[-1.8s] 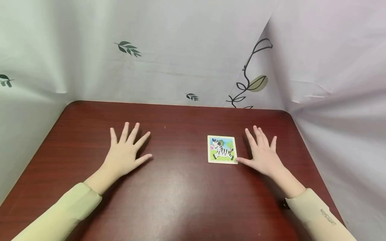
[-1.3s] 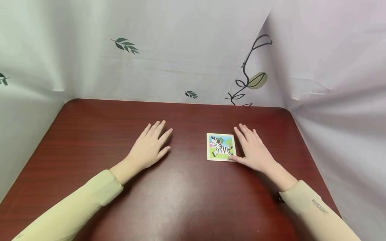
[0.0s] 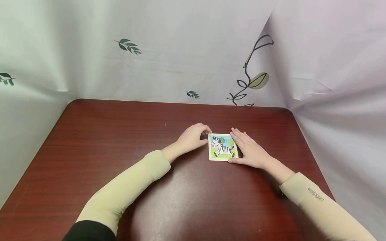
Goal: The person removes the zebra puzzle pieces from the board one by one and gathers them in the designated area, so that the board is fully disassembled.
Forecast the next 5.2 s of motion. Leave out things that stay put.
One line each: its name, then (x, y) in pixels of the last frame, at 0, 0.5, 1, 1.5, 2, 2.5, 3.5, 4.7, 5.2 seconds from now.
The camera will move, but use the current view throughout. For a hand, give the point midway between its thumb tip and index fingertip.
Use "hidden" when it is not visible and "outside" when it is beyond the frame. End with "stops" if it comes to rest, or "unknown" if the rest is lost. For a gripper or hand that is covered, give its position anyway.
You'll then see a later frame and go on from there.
blue corner puzzle piece with zebra ear: (215, 140) (214, 140) (214, 140) (213, 139) (212, 138) (201, 139) (157, 131) (148, 134) (147, 135)
left hand: (207, 138) (212, 139) (212, 140) (212, 140) (209, 139) (198, 140) (152, 131) (142, 134) (160, 127)

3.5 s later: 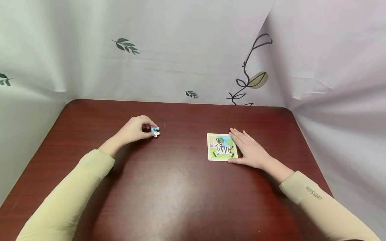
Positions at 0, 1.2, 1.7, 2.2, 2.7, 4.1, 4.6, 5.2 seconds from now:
blue corner puzzle piece with zebra ear: (156, 131) (146, 134) stops
left hand: (150, 131) (141, 134) (159, 128) (184, 127) (207, 133) (220, 140) stops

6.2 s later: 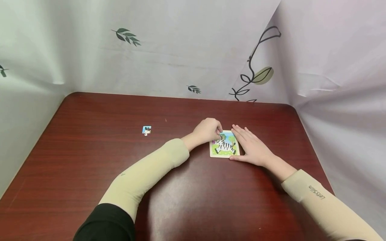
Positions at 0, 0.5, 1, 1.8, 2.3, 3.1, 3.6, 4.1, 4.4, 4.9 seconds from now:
blue and green puzzle piece with zebra mane: (223, 136) (223, 136) (223, 136) (222, 136) (222, 135) (207, 131) (187, 128) (172, 128) (169, 128) (167, 129)
left hand: (219, 136) (219, 136) (219, 136) (220, 136) (220, 133) (203, 127) (182, 124) (165, 125) (163, 125) (160, 126)

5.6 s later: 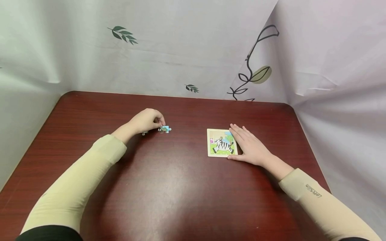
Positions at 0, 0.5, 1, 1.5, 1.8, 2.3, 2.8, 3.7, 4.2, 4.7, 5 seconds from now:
left hand: (158, 125) (159, 124) (181, 120) (206, 125) (215, 127) (224, 131) (225, 133) (227, 135) stops

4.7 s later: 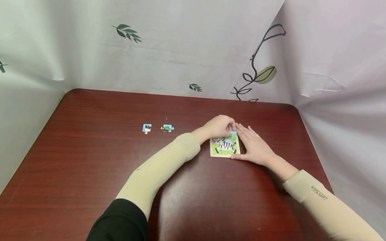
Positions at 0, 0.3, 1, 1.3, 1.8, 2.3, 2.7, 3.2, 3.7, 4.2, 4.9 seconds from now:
corner puzzle piece with sky and tree: (233, 135) (233, 136) (233, 135) (227, 133) (212, 130) (196, 128) (189, 129) stops
left hand: (231, 133) (232, 135) (230, 132) (226, 130) (210, 127) (193, 124) (185, 125) (183, 124) (182, 125) (188, 124) (213, 136)

